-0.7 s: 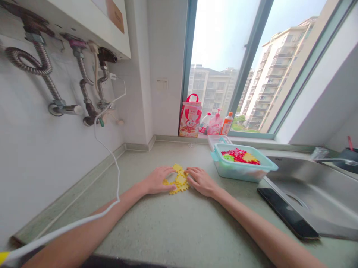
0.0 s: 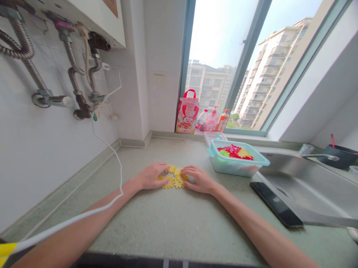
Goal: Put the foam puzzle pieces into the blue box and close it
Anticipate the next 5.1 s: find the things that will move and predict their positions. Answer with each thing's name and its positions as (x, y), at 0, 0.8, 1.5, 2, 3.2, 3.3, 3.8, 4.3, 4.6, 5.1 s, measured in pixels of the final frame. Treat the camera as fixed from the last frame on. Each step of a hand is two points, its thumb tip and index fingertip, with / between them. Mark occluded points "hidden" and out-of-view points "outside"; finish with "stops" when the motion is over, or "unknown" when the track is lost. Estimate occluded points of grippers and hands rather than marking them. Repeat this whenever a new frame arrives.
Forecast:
yellow foam puzzle piece: (176, 173) (180, 174) (235, 141) (222, 149) hidden hidden hidden hidden hidden hidden
yellow foam puzzle piece: hidden hidden (174, 173) (174, 173) (174, 173) (174, 173) (180, 177) (184, 174) (219, 145) (224, 146)
left hand: (168, 183)/(170, 174) (171, 186)/(176, 180) (169, 185)/(174, 178) (170, 185)/(175, 178) (167, 176)/(168, 175) (165, 175)/(165, 172) (158, 187)/(157, 177) (161, 188)/(157, 176) (163, 189)/(159, 177) (160, 189)/(163, 178)
right hand: (183, 184)/(179, 177) (186, 181)/(182, 175) (233, 147)/(235, 142) (222, 151)/(218, 149) (228, 147)/(226, 143) (216, 155)/(211, 150) (183, 184)/(182, 178) (186, 180)/(184, 175) (219, 151)/(220, 145) (232, 147)/(230, 144)

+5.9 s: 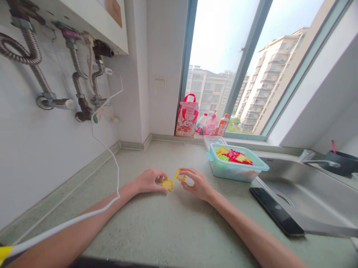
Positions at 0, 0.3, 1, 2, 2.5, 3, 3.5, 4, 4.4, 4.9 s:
yellow foam puzzle piece: (167, 184) (170, 184) (243, 147) hidden hidden hidden hidden hidden hidden hidden
yellow puzzle piece with white center: (180, 176) (174, 185) (245, 149) hidden hidden hidden hidden hidden hidden hidden
light blue plastic box: (237, 164) (237, 164) (237, 164) (177, 165) (173, 165) (173, 165) (173, 168) (177, 179) stops
translucent lid with blue handle: (215, 141) (215, 141) (215, 141) (215, 141) (215, 141) (217, 146) (224, 148) (185, 176) (174, 180) (178, 176)
left hand: (167, 193)/(167, 181) (169, 195)/(172, 176) (164, 179)/(165, 171) (155, 168)/(156, 152) (155, 165)/(152, 153) (154, 167)/(154, 153) (152, 165)/(155, 153) (153, 174)/(152, 148) (150, 172)/(150, 146) (159, 167)/(150, 144)
right hand: (181, 185)/(177, 178) (174, 195)/(171, 187) (240, 151)/(242, 147) (199, 159)/(199, 152) (204, 161)/(205, 151) (213, 148)/(217, 146) (219, 156)/(225, 147) (202, 165)/(195, 159) (187, 165)/(186, 168) (190, 166)/(187, 168)

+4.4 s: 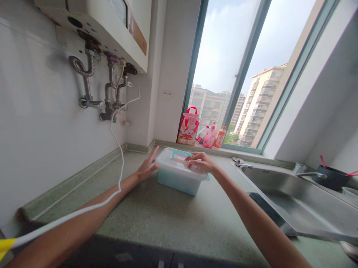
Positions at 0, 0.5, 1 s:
left hand: (157, 165)/(157, 146) (165, 162)/(158, 143) (165, 163)/(158, 143)

